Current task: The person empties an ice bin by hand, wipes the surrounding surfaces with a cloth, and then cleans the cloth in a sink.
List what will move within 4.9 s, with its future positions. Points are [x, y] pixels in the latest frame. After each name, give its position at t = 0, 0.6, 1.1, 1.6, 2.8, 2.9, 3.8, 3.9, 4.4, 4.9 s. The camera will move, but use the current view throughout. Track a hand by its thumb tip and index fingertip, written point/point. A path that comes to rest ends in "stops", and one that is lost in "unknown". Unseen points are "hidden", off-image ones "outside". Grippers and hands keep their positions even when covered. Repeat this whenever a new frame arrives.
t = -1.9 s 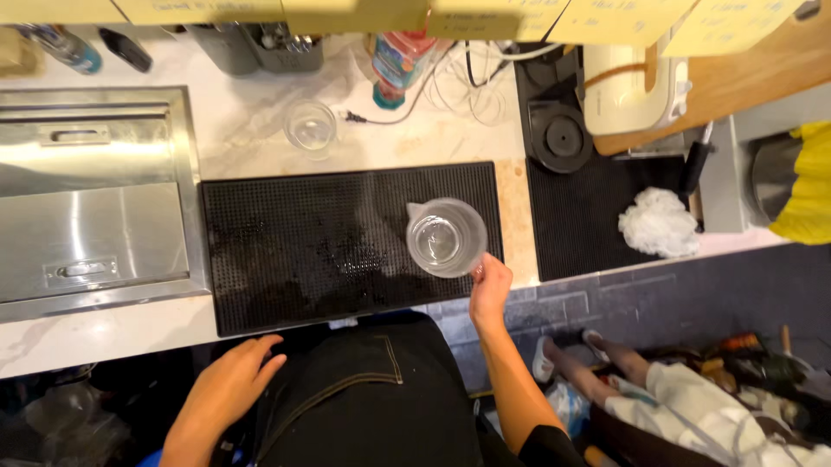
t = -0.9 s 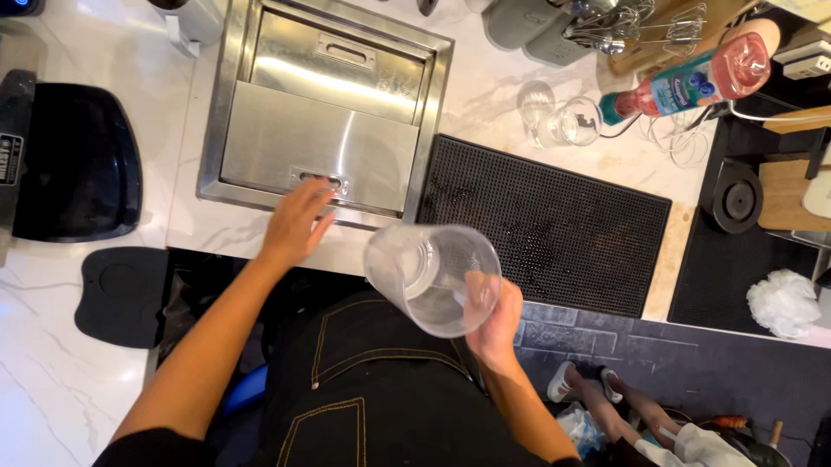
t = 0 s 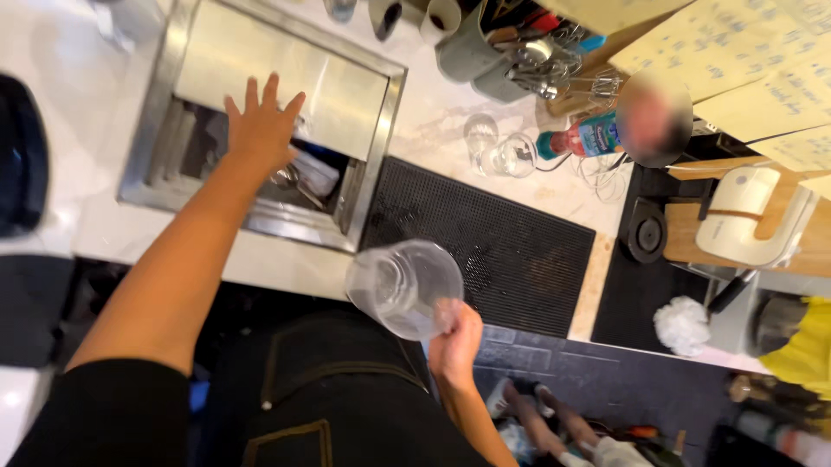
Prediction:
clear plastic pitcher: [404, 288] [213, 274] [36, 268] [9, 289] [95, 239] [88, 242] [113, 249] stops
metal ice scoop: [293, 182] [293, 182] [293, 182] [293, 182] [293, 182] [293, 182] [288, 165] [293, 165] [283, 160] [313, 196]
left hand: [287, 153]/[310, 100] [221, 328]/[176, 238] [102, 319]/outside [86, 337]/outside [135, 291]/[69, 195] [138, 287]/[52, 200] [144, 303]/[94, 215] [145, 304]/[107, 225] [134, 301]/[82, 212] [142, 305]/[81, 216]
right hand: [458, 303]/[456, 327] [290, 259]/[278, 268] [229, 149]/[243, 120] [235, 142]/[258, 108] [106, 278]/[55, 228] [117, 278]/[61, 232] [292, 186]/[304, 169] [284, 187]/[299, 175] [284, 175]/[293, 164] [307, 193]/[313, 188]

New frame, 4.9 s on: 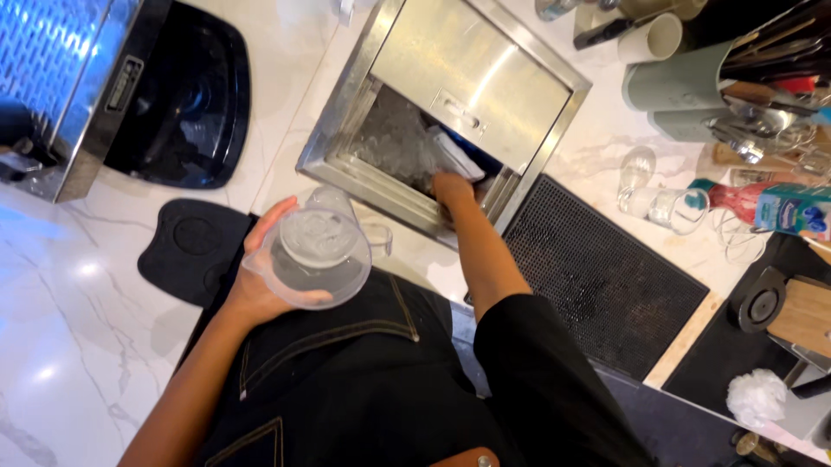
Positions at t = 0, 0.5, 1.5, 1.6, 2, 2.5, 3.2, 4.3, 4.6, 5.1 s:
clear plastic pitcher: [319, 249] [317, 249] [325, 246] [344, 249] [479, 282] [613, 306] [601, 295] stops
metal ice scoop: [423, 182] [407, 136] [404, 156] [403, 158] [493, 191] [692, 351] [530, 280] [514, 286] [524, 268] [506, 231]
large clump of ice: hidden hidden hidden hidden [399, 133] [399, 133] hidden hidden [429, 157] [416, 143]
left hand: [329, 298]/[293, 203] [330, 298]/[290, 203] [337, 293]/[284, 211] [347, 296]/[311, 210] [455, 325]/[487, 237] [593, 340]/[630, 278] [420, 130]/[429, 111] [389, 147]/[413, 133] [406, 170]/[425, 146] [384, 131]/[393, 104]
right hand: [427, 183]/[433, 178] [416, 149]/[421, 149] [421, 173]/[427, 170] [422, 177]/[425, 173] [507, 230]/[498, 226] [658, 378]/[660, 368] [523, 337]/[521, 322] [503, 336]/[505, 322] [516, 319]/[517, 305] [500, 281]/[501, 268]

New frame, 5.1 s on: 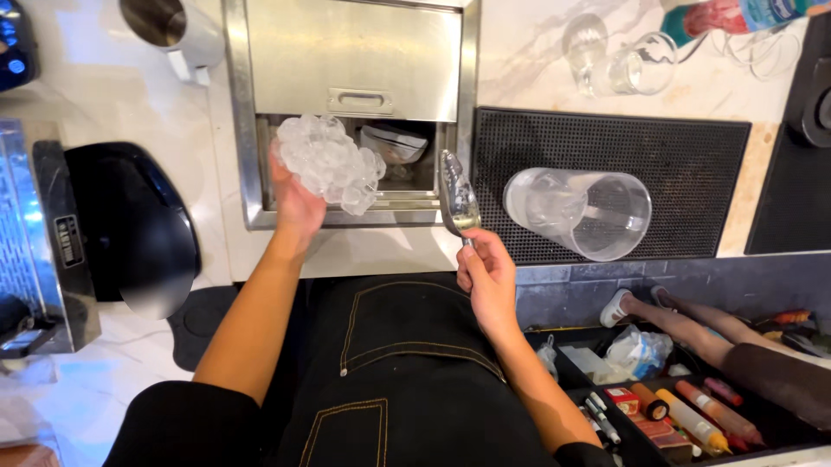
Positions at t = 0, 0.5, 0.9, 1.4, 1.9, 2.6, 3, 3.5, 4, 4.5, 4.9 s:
metal ice scoop: [457, 197] [439, 187] [443, 181] [453, 178] [508, 222] [473, 123] [429, 145] [446, 115] [381, 138] [372, 199] [377, 250]
large clump of ice: [328, 161] [323, 170] [317, 184] [329, 188] [332, 198] [336, 167] [320, 177] [296, 193] [289, 199] [288, 204] [292, 207]
left hand: [287, 169]/[292, 136] [286, 169]/[319, 147] [262, 168]/[318, 146] [279, 176]/[331, 150] [280, 198]/[329, 157] [295, 173]/[326, 143] [276, 181]/[316, 151] [246, 187]/[290, 161] [241, 185]/[291, 162] [234, 191]/[293, 165] [239, 193]/[295, 167]
right hand: [466, 252]/[463, 238] [426, 242]/[436, 230] [425, 239]/[420, 232] [442, 234]/[437, 232] [474, 275]/[464, 260] [486, 208]/[477, 207] [413, 179]/[413, 181] [406, 117]/[414, 113] [393, 174]/[391, 160] [403, 208]/[411, 214] [406, 239]/[419, 234]

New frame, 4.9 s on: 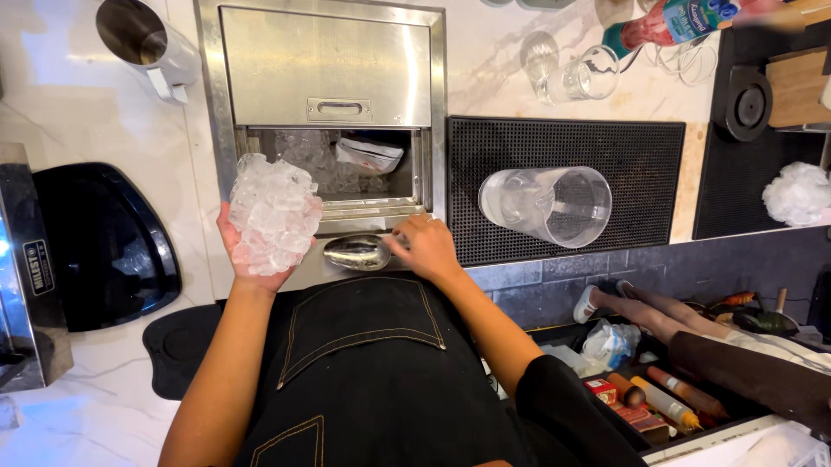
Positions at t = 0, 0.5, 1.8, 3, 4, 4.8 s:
steel sliding lid with handle: [327, 69] [333, 70] [739, 227] [608, 173] stops
metal ice scoop: [360, 253] [361, 257] [361, 257] [352, 256] [488, 38] [416, 44]
large clump of ice: [274, 214] [275, 219] [318, 194] [269, 171] [312, 140] [319, 138]
left hand: [219, 202]/[274, 174] [215, 208]/[269, 180] [293, 180]/[345, 167] [206, 163]/[266, 136] [271, 119]/[310, 113] [287, 134]/[305, 131]
right hand: [388, 239]/[400, 234] [372, 103]/[363, 106] [695, 277]/[692, 259] [388, 247]/[385, 238] [476, 143]/[474, 130] [428, 117]/[418, 118]

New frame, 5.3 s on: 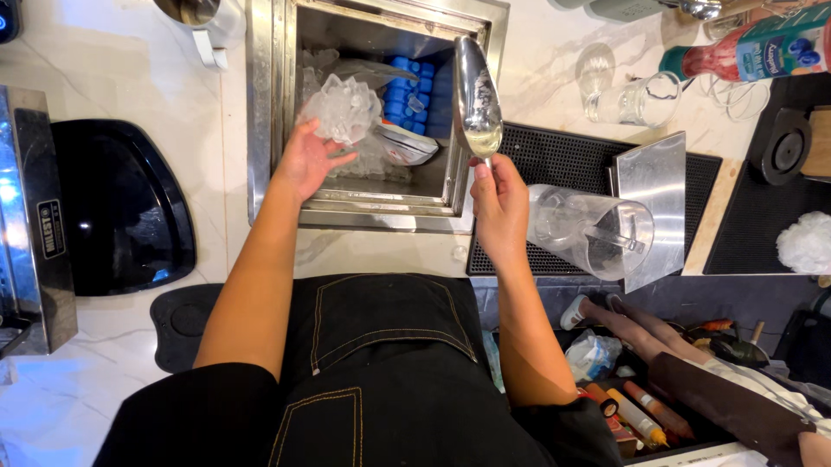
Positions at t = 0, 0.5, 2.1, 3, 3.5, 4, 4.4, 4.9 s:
metal ice scoop: [478, 101] [466, 133] [639, 271] [547, 45] [470, 131] [460, 180] [461, 185] [456, 108]
left hand: [316, 120]/[329, 105] [376, 172]/[374, 149] [305, 108]/[324, 96] [315, 115]/[337, 110] [345, 126]/[330, 108] [353, 115]/[336, 108] [333, 96]/[345, 98] [291, 97]/[331, 81]
right hand: [479, 167]/[469, 166] [471, 192]/[465, 188] [496, 234]/[496, 222] [527, 134]/[508, 139] [477, 188]/[470, 187] [470, 231]/[469, 227] [470, 236]/[465, 239] [473, 194]/[466, 195]

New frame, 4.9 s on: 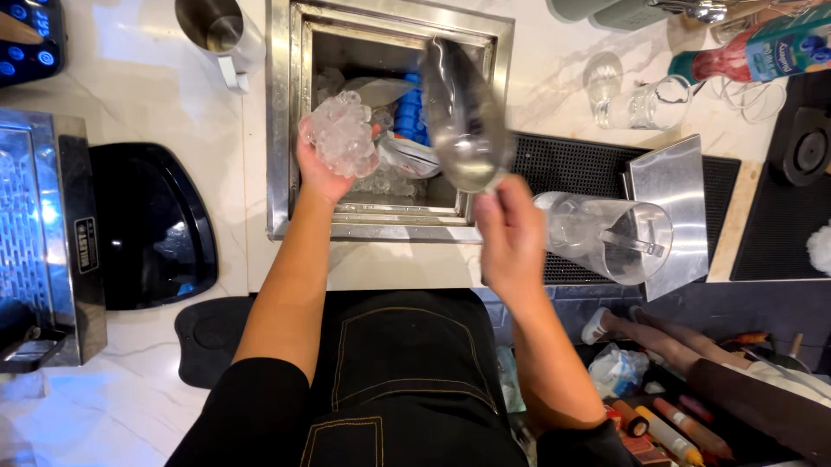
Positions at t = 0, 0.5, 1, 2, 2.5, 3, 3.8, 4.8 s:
metal ice scoop: [464, 117] [372, 146] [361, 140] [540, 178] [539, 89] [453, 164] [488, 143] [404, 160]
medium clump of ice: [343, 134] [342, 143] [342, 144] [361, 153] [362, 157] hidden hidden hidden
left hand: [307, 118]/[345, 101] [319, 127]/[348, 118] [321, 133]/[352, 128] [344, 130]/[368, 127] [353, 134]/[370, 138] [372, 143]/[366, 124] [366, 136]/[363, 124] [365, 128]/[366, 128]
right hand: [484, 200]/[477, 202] [399, 171]/[406, 170] [397, 161]/[409, 162] [501, 183]/[479, 180] [519, 147]/[504, 156] [473, 213]/[478, 212] [503, 213]/[498, 215] [436, 199]/[430, 201]

